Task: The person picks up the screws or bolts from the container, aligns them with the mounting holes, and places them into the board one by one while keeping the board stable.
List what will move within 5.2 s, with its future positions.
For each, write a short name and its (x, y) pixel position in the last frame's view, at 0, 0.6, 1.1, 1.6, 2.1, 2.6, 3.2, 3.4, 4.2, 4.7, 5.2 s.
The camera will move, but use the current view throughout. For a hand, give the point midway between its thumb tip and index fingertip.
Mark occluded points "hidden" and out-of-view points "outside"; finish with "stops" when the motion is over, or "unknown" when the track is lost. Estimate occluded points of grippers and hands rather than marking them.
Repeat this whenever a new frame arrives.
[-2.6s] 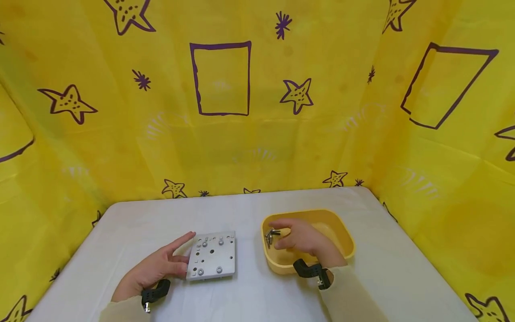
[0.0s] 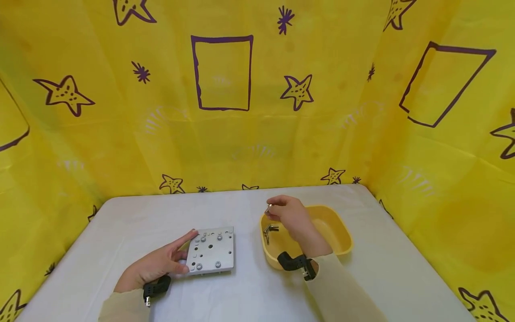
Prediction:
large brass-colored bolt: (268, 209) (211, 241) (210, 242) stops
small metal screw: hidden hidden hidden hidden hidden hidden hidden (271, 227) (278, 221) (275, 213) (240, 229)
right hand: (263, 207) (205, 240) (206, 243) (206, 244) (262, 200) (265, 246) (267, 247) (268, 248) (272, 225) (270, 213) (236, 228)

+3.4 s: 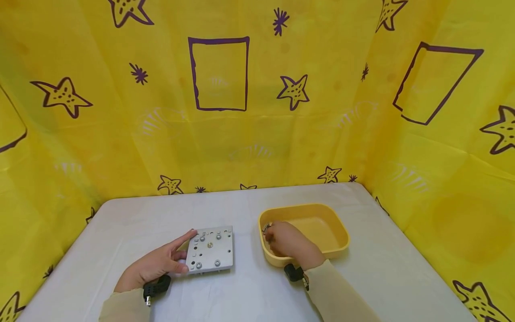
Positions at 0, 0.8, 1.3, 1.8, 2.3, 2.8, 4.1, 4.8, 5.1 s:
small metal screw: (269, 225) (276, 219) (273, 212) (239, 227) (230, 240) (229, 248) stops
right hand: (267, 246) (270, 223) (268, 212) (235, 226) (224, 241) (224, 249) (267, 232) (271, 236) (276, 238)

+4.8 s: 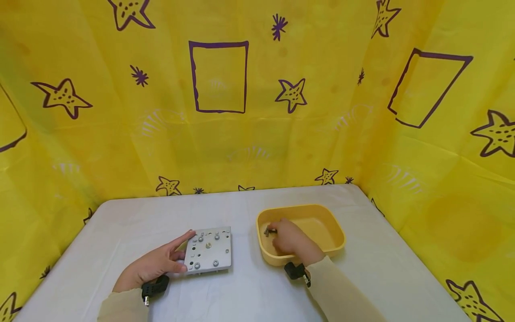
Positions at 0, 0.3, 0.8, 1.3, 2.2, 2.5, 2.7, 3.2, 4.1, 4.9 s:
small metal screw: hidden (273, 231) (279, 225) (268, 206) (230, 226) (229, 227) (229, 228) stops
right hand: (269, 237) (274, 238) (274, 230) (265, 205) (223, 233) (223, 234) (224, 235) (236, 209) (267, 233) (271, 238)

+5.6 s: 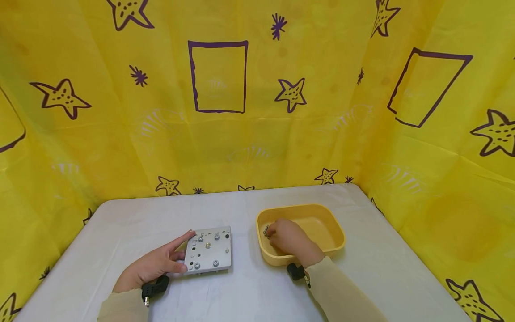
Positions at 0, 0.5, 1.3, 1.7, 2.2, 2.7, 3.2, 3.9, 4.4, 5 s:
small metal screw: hidden (271, 233) (273, 214) (256, 203) (232, 217) (224, 224) (223, 228) stops
right hand: (266, 241) (270, 242) (269, 213) (251, 202) (220, 222) (217, 228) (218, 229) (264, 199) (266, 225) (263, 240)

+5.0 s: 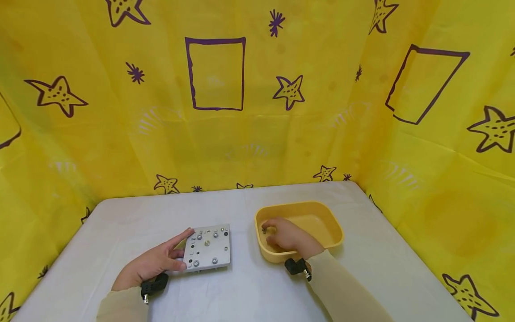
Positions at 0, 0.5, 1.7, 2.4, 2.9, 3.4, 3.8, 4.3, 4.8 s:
small metal screw: hidden hidden (265, 229) (265, 205) (204, 240) (199, 247) (198, 250) stops
right hand: (262, 238) (261, 239) (264, 244) (262, 202) (199, 235) (193, 246) (192, 248) (214, 228) (263, 219)

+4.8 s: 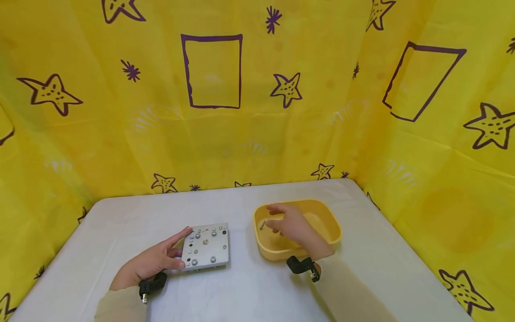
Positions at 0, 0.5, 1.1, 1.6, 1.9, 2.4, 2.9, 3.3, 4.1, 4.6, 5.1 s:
small metal screw: (262, 225) (262, 225) (265, 230) (266, 230) (268, 230) (272, 220) (255, 203) (214, 220) (208, 226) (206, 230) (206, 230)
right hand: (261, 217) (256, 235) (260, 235) (261, 235) (263, 238) (265, 228) (240, 210) (210, 218) (202, 224) (210, 213) (225, 201)

